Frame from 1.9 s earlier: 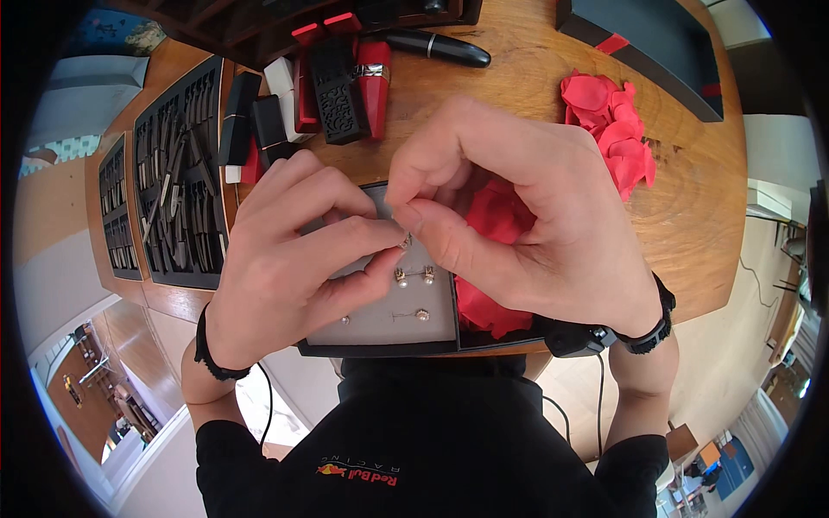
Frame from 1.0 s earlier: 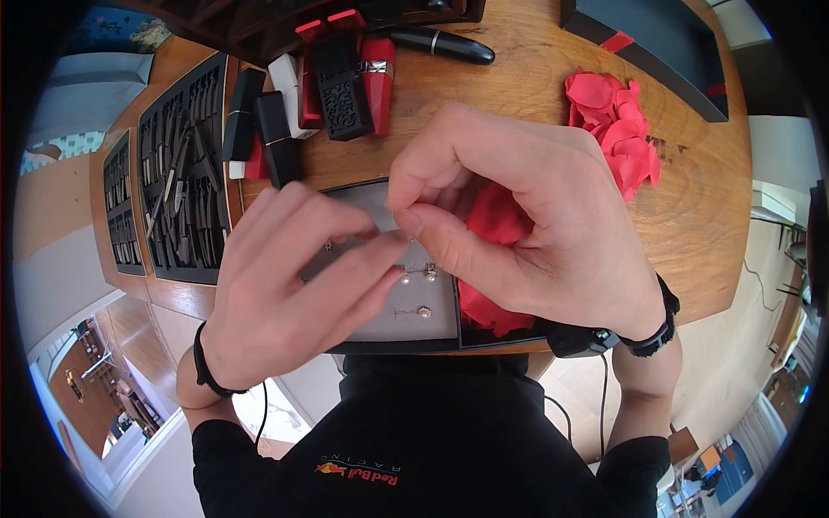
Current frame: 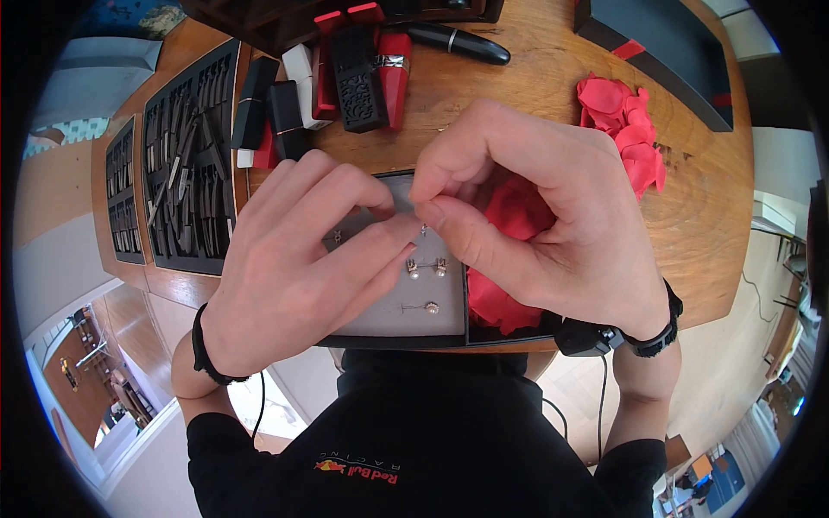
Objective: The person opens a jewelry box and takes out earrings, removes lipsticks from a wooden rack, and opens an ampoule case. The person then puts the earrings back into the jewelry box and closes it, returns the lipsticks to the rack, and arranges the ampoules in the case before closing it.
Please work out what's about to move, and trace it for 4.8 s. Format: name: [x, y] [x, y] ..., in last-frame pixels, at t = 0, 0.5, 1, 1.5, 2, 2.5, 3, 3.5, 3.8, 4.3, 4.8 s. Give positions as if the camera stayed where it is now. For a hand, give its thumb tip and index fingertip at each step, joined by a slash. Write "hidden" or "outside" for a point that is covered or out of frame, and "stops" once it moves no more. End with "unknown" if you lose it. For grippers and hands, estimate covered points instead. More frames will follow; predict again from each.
gold fishtail stud earring: hidden [441, 130] [441, 130] [441, 130] [441, 130] [441, 130] [441, 130] [441, 130] [441, 157] [440, 212] [443, 201]
gold square stud earring: hidden [450, 128] [450, 128] [450, 128] [450, 128] [450, 128] [450, 128] [450, 128] [450, 143] [450, 169] [449, 198]
left hand: [371, 252]/[395, 224] [357, 253]/[372, 230] [363, 239]/[374, 218] [356, 241]/[367, 218] [384, 247]/[394, 219] [378, 233]/[380, 209] [242, 128]/[240, 159] [298, 171]/[271, 193] [315, 173]/[283, 188] [376, 230]/[352, 195] [366, 215]/[359, 194]
right hand: [438, 208]/[430, 194] [434, 212]/[428, 194] [434, 214]/[429, 196] [434, 212]/[429, 195] [436, 212]/[430, 194] [444, 214]/[438, 191] [505, 121]/[507, 87] [471, 128]/[458, 108] [464, 121]/[461, 110] [393, 218]/[391, 186] [397, 226]/[401, 190]

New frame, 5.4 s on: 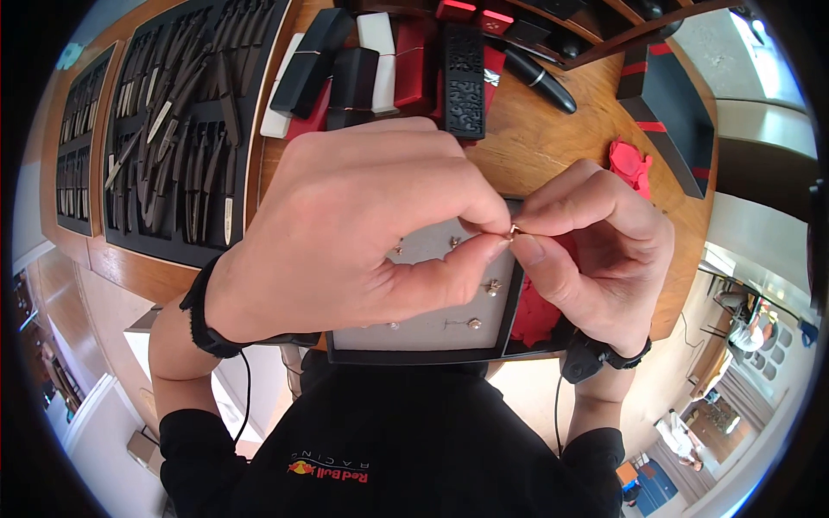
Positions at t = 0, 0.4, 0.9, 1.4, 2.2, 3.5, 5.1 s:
gold fishtail stud earring: [510, 233] [502, 244] [486, 232] [442, 252] [380, 281] hidden hidden
gold square stud earring: [516, 231] [507, 240] [511, 227] [496, 227] [488, 223] [490, 225] [494, 226]
left hand: [464, 240]/[482, 225] [463, 246]/[481, 232] [443, 244]/[460, 233] [338, 314]/[353, 303] [337, 319]/[356, 302] [355, 302]/[366, 290] [360, 298]/[363, 278]
right hand: [511, 257]/[527, 233] [507, 262]/[520, 235] [512, 257]/[522, 226] [506, 259]/[515, 233] [505, 259]/[510, 236] stops

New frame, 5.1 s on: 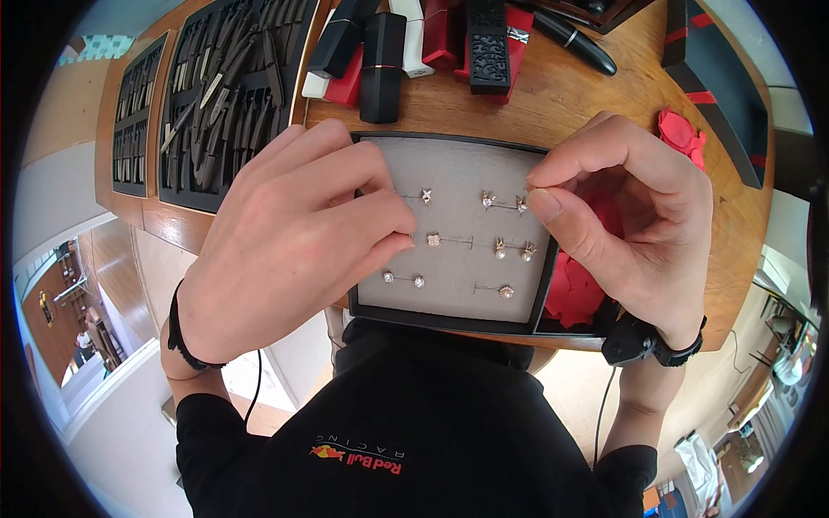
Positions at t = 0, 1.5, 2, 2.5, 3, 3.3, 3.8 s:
gold square stud earring: [530, 186] hidden [528, 189] [522, 196] [516, 203] [515, 221] [518, 216]
left hand: [386, 251]/[387, 227] [369, 263]/[380, 242] [391, 258]/[395, 242] [487, 242]/[506, 214] [470, 213]/[475, 190] [494, 214]/[483, 205] [479, 227]/[493, 190]

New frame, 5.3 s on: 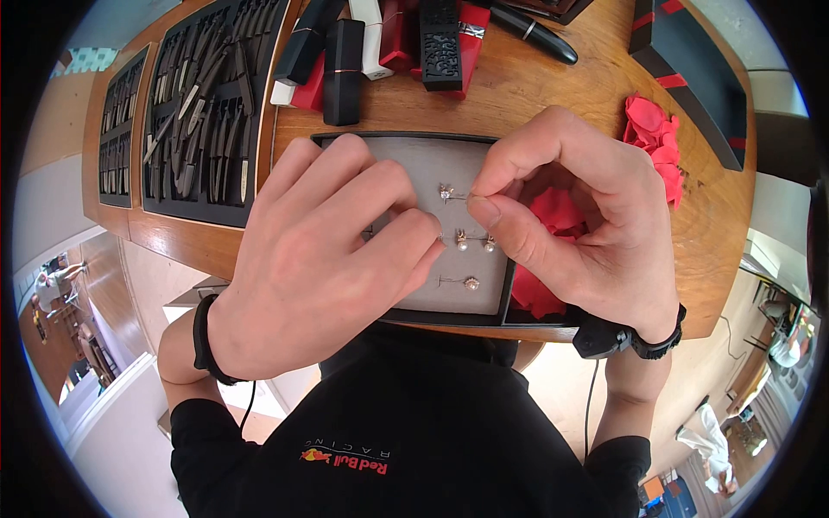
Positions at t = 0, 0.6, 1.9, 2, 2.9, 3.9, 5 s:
bunch of red fabric petals: [653, 140] [653, 140] [653, 140] [653, 140] [665, 106] [553, 236] [553, 236]
bunch of red fabric petals: hidden hidden hidden hidden [642, 171] [616, 124] [690, 171]
left hand: [405, 255]/[417, 235] [397, 256]/[410, 237] [361, 210]/[353, 184] [377, 147]/[343, 134] [410, 82]/[351, 107] [416, 104]/[352, 118] [417, 109]/[358, 119]
right hand: [484, 213]/[486, 188] [486, 216]/[485, 192] [556, 159]/[572, 139] [621, 103]/[637, 93] [668, 103]/[672, 84] [601, 167]/[588, 91] [658, 171]/[658, 130]

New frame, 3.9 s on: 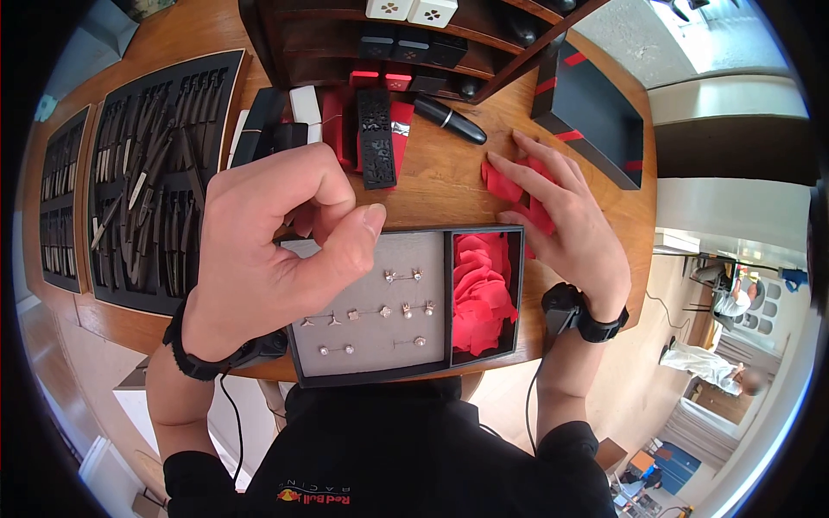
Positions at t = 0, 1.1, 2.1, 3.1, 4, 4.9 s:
bunch of red fabric petals: [521, 184] [585, 221] [485, 296] stops
small bunch of red fabric petals: hidden [545, 195] [545, 195] [563, 200] [475, 287] [490, 290]
right hand: [510, 222]/[496, 163] [558, 226]/[556, 199] [508, 277]/[511, 254] [558, 205]/[555, 182] [487, 305]/[494, 294] [545, 245]/[544, 230]

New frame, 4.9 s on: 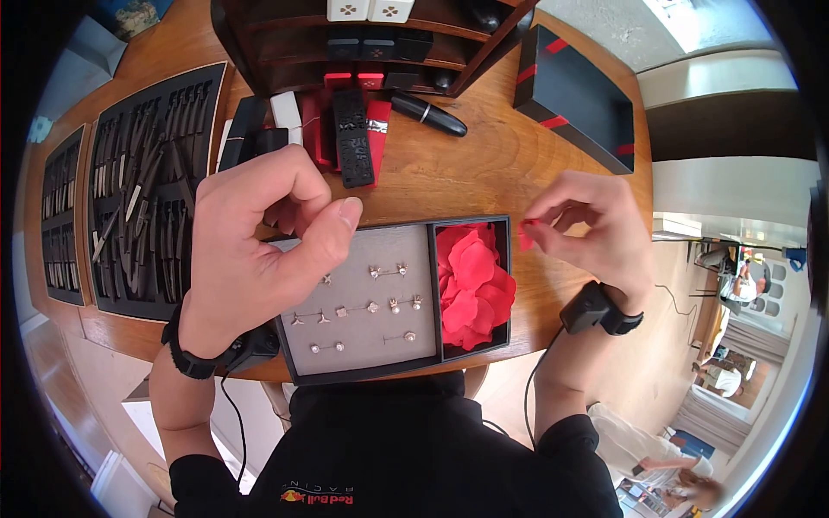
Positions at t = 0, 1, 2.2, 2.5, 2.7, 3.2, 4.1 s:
single red fabric petal: [526, 233] [468, 268] hidden hidden hidden hidden hidden
black box lid with red ribbon: [576, 100] [584, 121] [412, 323] [403, 307] [401, 311] [431, 317] [581, 77]
black jewelry box with grey insert: [394, 299] [394, 299] [409, 314] [400, 303] [401, 307] [433, 318] [572, 90]
left hand: [344, 208]/[304, 228] [364, 230]/[314, 239] [291, 336]/[273, 357] [286, 313]/[265, 339] [304, 329]/[270, 346] [338, 332]/[311, 313] [434, 227]/[398, 232]
right hand: [535, 234]/[531, 219] [603, 178]/[609, 158] [534, 203]/[493, 183] [513, 205]/[480, 189] [514, 231]/[495, 203] [503, 325]/[523, 260] [549, 113]/[611, 92]

